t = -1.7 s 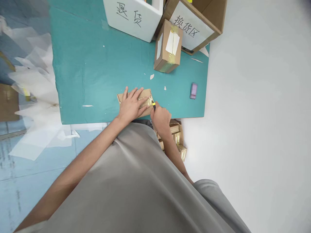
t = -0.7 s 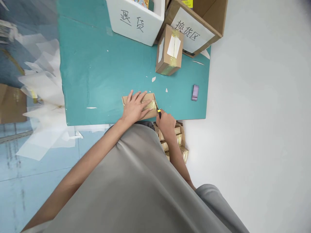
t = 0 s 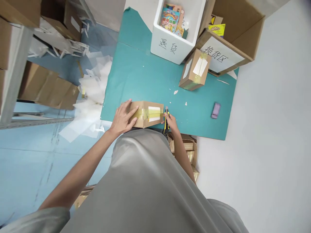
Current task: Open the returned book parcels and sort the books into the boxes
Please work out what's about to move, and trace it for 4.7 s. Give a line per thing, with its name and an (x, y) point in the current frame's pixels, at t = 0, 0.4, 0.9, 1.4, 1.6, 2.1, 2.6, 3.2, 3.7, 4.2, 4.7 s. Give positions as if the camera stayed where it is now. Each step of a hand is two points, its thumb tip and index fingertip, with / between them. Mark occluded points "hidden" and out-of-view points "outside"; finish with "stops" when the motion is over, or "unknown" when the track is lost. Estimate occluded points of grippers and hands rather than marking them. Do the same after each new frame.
taped cardboard parcel: (145, 114) (162, 116) (163, 115) (162, 115) (162, 115) (162, 115) (168, 117) (167, 118) (156, 113) (183, 110) (191, 115)
yellow and black utility knife: (166, 121) (180, 126) (164, 116) (156, 115) (155, 115) (160, 115) (187, 123) (188, 123) (187, 123) (204, 113) (205, 114)
left hand: (137, 119)/(139, 106) (150, 120)/(148, 108) (151, 117)/(151, 108) (150, 116)/(151, 108) (150, 116)/(152, 108) (151, 115)/(151, 108) (155, 116)/(155, 109) (155, 116)/(155, 109) (142, 112)/(140, 105) (167, 117)/(162, 107) (183, 110)/(182, 107)
right hand: (166, 113)/(164, 115) (180, 118)/(178, 122) (163, 118)/(165, 117) (154, 117)/(158, 115) (154, 116)/(157, 114) (166, 115)/(164, 116) (188, 125)/(188, 124) (188, 125)/(186, 124) (185, 120)/(179, 120) (201, 113)/(196, 111) (205, 115)/(202, 111)

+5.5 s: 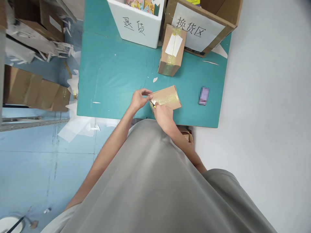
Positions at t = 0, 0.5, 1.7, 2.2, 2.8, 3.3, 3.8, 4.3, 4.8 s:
taped cardboard parcel: (165, 100) (165, 99) (165, 102) (165, 102) (164, 103) (147, 105) (146, 104) (149, 106) (151, 104)
yellow and black utility knife: (155, 106) (176, 105) (180, 103) (179, 102) (183, 104) (175, 114) (178, 109) stops
left hand: (153, 97)/(152, 94) (153, 95)/(152, 92) (166, 103)/(164, 93) (166, 102)/(164, 94) (162, 103)/(160, 94) (128, 104)/(126, 97) (131, 105)/(131, 100) (136, 107)/(130, 101) (138, 106)/(133, 104)
right hand: (155, 107)/(156, 106) (173, 106)/(176, 102) (179, 103)/(180, 104) (179, 104)/(179, 105) (182, 104)/(183, 104) (174, 108)/(178, 106) (162, 107)/(162, 104) (162, 108)/(162, 105) (166, 105)/(165, 105)

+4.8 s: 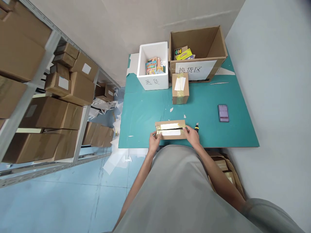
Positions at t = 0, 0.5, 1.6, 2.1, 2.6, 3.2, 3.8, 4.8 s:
white packing sheet: hidden (173, 131) (173, 131) (173, 131) (173, 131) (169, 130) (168, 127) (76, 155)
left hand: (160, 134)/(157, 132) (160, 135)/(161, 136) (168, 133)/(170, 131) (161, 131)/(166, 126) (163, 134)/(165, 122) (170, 136)/(167, 120) unknown
right hand: (184, 128)/(184, 129) (183, 124)/(185, 134) (179, 127)/(182, 128) (180, 128)/(182, 129) (192, 128)/(193, 132) (175, 130)/(172, 126) (177, 125)/(174, 126) (134, 143)/(136, 137)

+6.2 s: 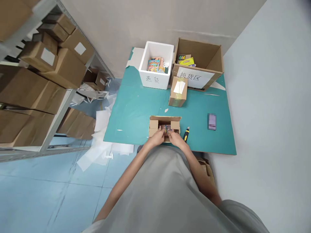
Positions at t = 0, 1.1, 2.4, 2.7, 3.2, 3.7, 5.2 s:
taped cardboard parcel: (165, 129) (165, 131) (164, 136) stops
small pink book: (166, 130) (170, 132) (170, 56) (182, 62) (182, 79) (177, 70) (179, 75)
left hand: (163, 136)/(166, 129) (174, 130)/(173, 126) (160, 83)/(161, 88) (171, 96)/(172, 93) (166, 97)/(165, 88) (170, 102)/(173, 93) (163, 96)/(164, 96)
right hand: (169, 136)/(166, 130) (170, 143)/(175, 127) (183, 76)/(178, 79) (177, 88)/(179, 75) (197, 91)/(188, 82) (171, 93)/(172, 77) (195, 84)/(188, 72)

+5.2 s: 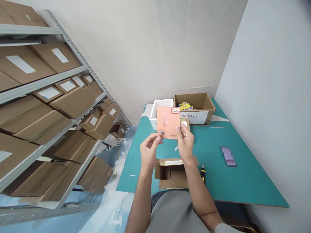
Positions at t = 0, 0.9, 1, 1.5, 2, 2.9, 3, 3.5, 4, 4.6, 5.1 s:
small pink book: (168, 123) (166, 124) (166, 125) (164, 126) (175, 128) (157, 131) (148, 132) (162, 144) (168, 147) (161, 111) (161, 111)
left hand: (160, 137)/(162, 136) (158, 136)/(157, 134) (160, 138)/(159, 134) (153, 133)/(150, 128) (169, 142)/(171, 137) (154, 132)/(153, 128) (154, 133)/(156, 129) (158, 147)/(158, 145) (156, 144)/(156, 142) (148, 166)/(149, 169) (160, 170)/(158, 171)
right hand: (177, 127)/(173, 120) (171, 129)/(172, 122) (165, 133)/(168, 124) (174, 129)/(174, 125) (172, 127)/(170, 124) (162, 135)/(161, 131) (155, 141)/(152, 138) (166, 144)/(167, 142) unknown

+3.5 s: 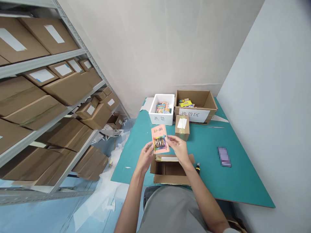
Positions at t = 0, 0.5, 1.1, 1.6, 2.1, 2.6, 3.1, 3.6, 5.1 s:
taped cardboard parcel: (171, 170) (171, 170) (171, 170) (169, 164) (163, 158) (163, 156) (163, 158) (165, 158) (167, 161)
small pink book: (160, 139) (165, 143) (162, 106) stops
left hand: (156, 144)/(156, 142) (155, 140)/(155, 138) (145, 161)/(146, 164) (156, 165)/(154, 166) (148, 163)/(148, 165) (153, 167)/(152, 174) (150, 165)/(153, 167) (154, 162)/(157, 164) (150, 168)/(148, 166)

